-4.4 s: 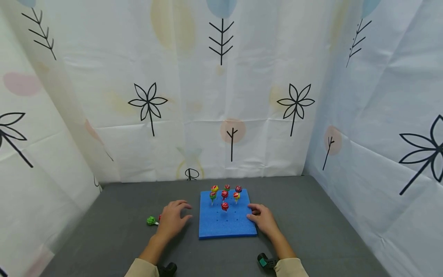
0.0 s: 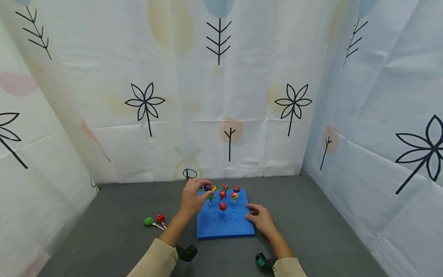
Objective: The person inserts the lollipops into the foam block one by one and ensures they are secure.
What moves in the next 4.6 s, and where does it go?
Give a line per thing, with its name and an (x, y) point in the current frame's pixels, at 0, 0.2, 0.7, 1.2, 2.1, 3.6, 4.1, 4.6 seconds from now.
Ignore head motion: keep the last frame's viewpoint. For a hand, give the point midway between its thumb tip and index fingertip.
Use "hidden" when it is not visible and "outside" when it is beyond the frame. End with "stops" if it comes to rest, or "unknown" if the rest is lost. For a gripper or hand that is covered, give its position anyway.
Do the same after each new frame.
dark purple lollipop: (208, 188) (210, 189) (217, 193) (223, 198) (229, 202) (232, 204) stops
left hand: (211, 188) (214, 189) (220, 193) (225, 200) (232, 205) (234, 206) (231, 208) (220, 209)

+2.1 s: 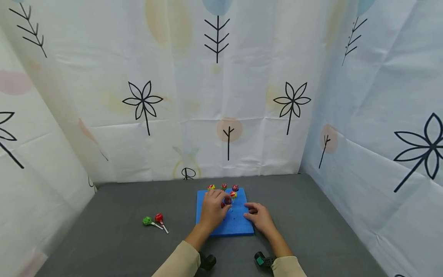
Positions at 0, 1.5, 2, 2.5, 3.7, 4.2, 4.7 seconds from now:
left hand: (230, 204) (233, 205) (230, 207) (219, 208) (193, 217) (180, 218) (170, 219)

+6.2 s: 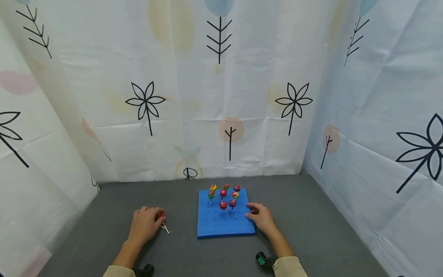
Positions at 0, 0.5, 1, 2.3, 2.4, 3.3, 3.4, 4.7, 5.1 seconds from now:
red lollipop: (162, 216) (162, 215) (163, 209) (184, 205) (187, 205) (211, 209) (212, 209) (222, 208) (223, 208)
left hand: (162, 217) (163, 215) (164, 211) (184, 206) (186, 207) (211, 210) (213, 210) (224, 211) (224, 210)

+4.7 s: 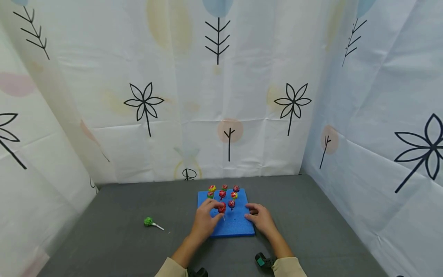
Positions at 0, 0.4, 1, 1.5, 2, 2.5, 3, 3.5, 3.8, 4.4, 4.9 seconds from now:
left hand: (223, 211) (224, 211) (225, 212) (225, 214) (225, 215) (219, 216) (209, 224) (196, 226) (185, 224) (166, 220) (156, 216)

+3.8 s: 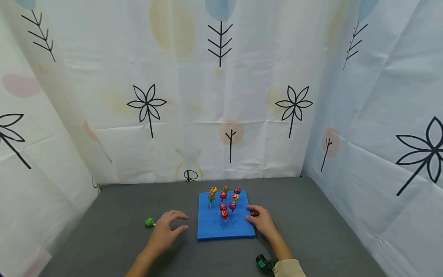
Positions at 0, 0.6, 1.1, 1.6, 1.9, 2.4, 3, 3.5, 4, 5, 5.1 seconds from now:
green lollipop: (150, 222) (150, 222) (150, 222) (149, 221) (150, 221) (150, 220) (157, 213) (167, 207) (180, 205) (205, 200) (208, 200)
left hand: (186, 225) (167, 220) (157, 217) (151, 219) (150, 221) (150, 221) (157, 214) (166, 207) (179, 205) (205, 202) (207, 201)

